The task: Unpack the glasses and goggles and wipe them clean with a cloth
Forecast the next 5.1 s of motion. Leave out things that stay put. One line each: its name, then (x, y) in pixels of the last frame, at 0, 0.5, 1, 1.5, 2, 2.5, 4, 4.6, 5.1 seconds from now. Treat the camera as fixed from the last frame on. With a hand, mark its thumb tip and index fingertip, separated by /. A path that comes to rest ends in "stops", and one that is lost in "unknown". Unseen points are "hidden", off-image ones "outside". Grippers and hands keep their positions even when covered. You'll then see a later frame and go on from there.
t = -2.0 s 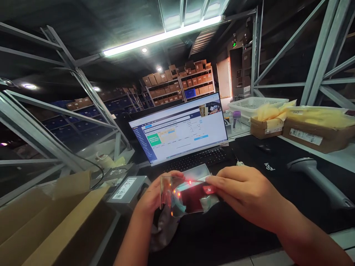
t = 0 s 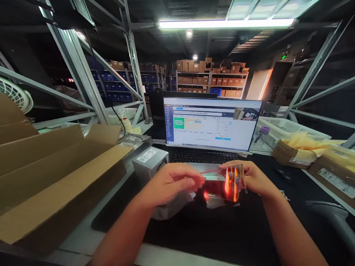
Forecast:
red-framed mirrored sports sunglasses: (222, 185) (227, 180) (216, 170) (236, 155) (262, 133) (238, 140) (203, 156) (202, 180) (204, 182)
small white cloth strip: hidden hidden hidden hidden (213, 194) (207, 209) (171, 203) (180, 213) (181, 203)
left hand: (197, 181)/(203, 183) (201, 184)/(207, 186) (198, 173)/(201, 171) (205, 165)/(208, 163) (237, 208)/(238, 205) (206, 234)/(204, 233) (172, 201)/(180, 197) (174, 193)/(178, 197) (185, 205)/(185, 196)
right hand: (227, 178)/(220, 171) (225, 180)/(219, 178) (225, 178)/(221, 180) (257, 164)/(258, 171) (282, 154)/(281, 160) (255, 160)/(256, 167) (219, 180)/(217, 187) (223, 192)/(232, 201) (218, 179)/(219, 177)

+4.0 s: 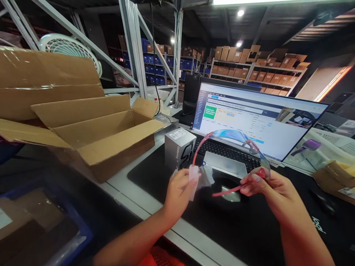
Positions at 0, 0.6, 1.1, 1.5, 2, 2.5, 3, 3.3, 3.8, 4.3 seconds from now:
red-framed mirrored sports sunglasses: (236, 148) (228, 170) (234, 171) (256, 162) (259, 153) (299, 210) (287, 248) (275, 234) (261, 230) (243, 223)
grey drawstring pouch: (206, 176) (206, 176) (206, 176) (190, 177) (211, 165) (224, 182) (225, 183) (225, 182) (225, 185) (216, 183)
small white cloth strip: (193, 180) (201, 191) (207, 182) hidden hidden hidden hidden hidden hidden hidden
left hand: (196, 178)/(202, 178) (200, 172)/(201, 177) (212, 185)/(211, 177) (209, 177)/(203, 175) (203, 156)/(207, 157) (244, 208)/(238, 194) (234, 201)/(234, 208) (233, 202)/(234, 211) (225, 198)/(225, 208) (214, 200)/(211, 209)
right hand: (250, 176)/(245, 182) (250, 189)/(257, 201) (251, 174)/(249, 173) (273, 165)/(268, 161) (289, 165)/(280, 162) (342, 244)/(328, 234) outside (297, 264)/(290, 250) (277, 247)/(270, 235) (253, 252)/(244, 240)

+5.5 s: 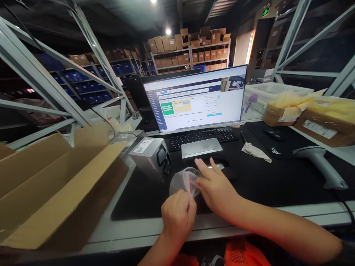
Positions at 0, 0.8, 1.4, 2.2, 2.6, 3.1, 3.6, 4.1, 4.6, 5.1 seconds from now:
grey drawstring pouch: (184, 183) (184, 182) (195, 185) (200, 173) (225, 142) (214, 167) (208, 186) (216, 178) (210, 180) (214, 179)
black zippered glasses case: (221, 171) (221, 171) (221, 171) (221, 171) (215, 172) (222, 186) (220, 188) (220, 188) (214, 191) (218, 191)
left hand: (187, 195)/(188, 211) (194, 201)/(182, 190) (179, 227)/(177, 238) (189, 169)/(194, 169) (205, 181)/(205, 173) (219, 199)/(225, 195) (221, 201)/(219, 195) (215, 201)/(209, 186) (210, 200)/(212, 192) (209, 197)/(209, 188)
right hand: (200, 183)/(197, 185) (198, 178)/(195, 182) (221, 145)/(222, 147) (207, 194)/(189, 167) (230, 150)/(226, 133) (221, 176)/(208, 157) (222, 191)/(207, 185) (232, 192)/(221, 184) (207, 185)/(207, 177) (228, 181)/(223, 181)

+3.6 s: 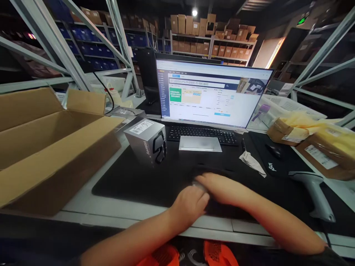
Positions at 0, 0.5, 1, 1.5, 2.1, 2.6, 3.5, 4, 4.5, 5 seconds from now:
grey drawstring pouch: (199, 185) (208, 179) (202, 180) (206, 180) (209, 182) (220, 180) hidden hidden hidden hidden
black zippered glasses case: (210, 190) (209, 190) (203, 191) (207, 192) (208, 192) (219, 190) (215, 191) (206, 179) (209, 178) (210, 172)
left hand: (208, 204)/(207, 197) (201, 201)/(199, 185) (197, 199)/(201, 193) (196, 196)/(199, 188) (197, 198)/(200, 190) (208, 195)/(215, 162) (208, 198)/(217, 181) (195, 180)/(185, 161) (200, 202)/(195, 160) (186, 181)/(198, 153)
right hand: (211, 194)/(197, 183) (222, 198)/(212, 187) (199, 184)/(199, 176) (222, 186)/(216, 185) (215, 204)/(217, 174) (231, 201)/(240, 175) (224, 188)/(232, 196) (233, 173)/(223, 183) (234, 148)/(230, 160) (224, 169)/(219, 139)

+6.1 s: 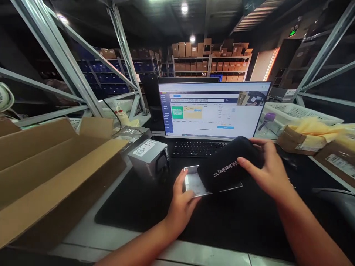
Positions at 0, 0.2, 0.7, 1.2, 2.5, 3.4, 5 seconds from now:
black zippered glasses case: (229, 166) (212, 171) (202, 172) (205, 173) (231, 180) hidden hidden
silver inner box tray: (208, 182) (208, 183) (202, 179) (205, 184) (229, 193) hidden hidden
silver box sleeve with goggles print: (149, 160) (149, 160) (149, 160) (149, 160) (171, 165) (211, 182) (217, 185)
left hand: (195, 194)/(196, 200) (192, 192)/(192, 192) (187, 186)/(189, 172) (195, 193)/(196, 180) (154, 161)/(155, 167) (191, 191)/(187, 192) (189, 158)/(186, 151)
right hand: (237, 158)/(248, 143) (222, 159)/(229, 150) (217, 168)/(217, 162) (208, 181)/(205, 167) (242, 207)/(251, 173) (224, 208)/(234, 168) (279, 160)/(278, 155)

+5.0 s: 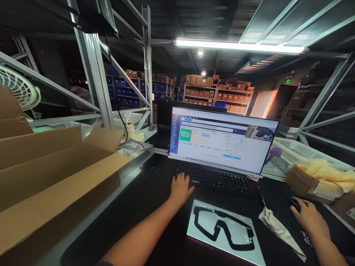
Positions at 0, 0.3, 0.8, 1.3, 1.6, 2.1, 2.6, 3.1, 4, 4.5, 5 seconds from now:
left hand: (191, 186)/(189, 177) (192, 187)/(189, 178) (192, 187)/(190, 180) (192, 183)/(192, 176) (187, 179)/(184, 173) (189, 181)/(187, 175) (187, 178)/(181, 169) (188, 179)/(184, 172) (176, 173)/(174, 173) (183, 178)/(185, 173) (186, 179)/(180, 168)
right hand: (293, 206)/(291, 199) (293, 206)/(293, 199) (290, 194)/(294, 187) (208, 180)/(208, 173) (202, 183)/(203, 175) (201, 180)/(200, 175) (198, 179)/(199, 174) (201, 178)/(201, 173) (212, 179)/(213, 174) (202, 178)/(201, 172) (199, 176)/(200, 171)

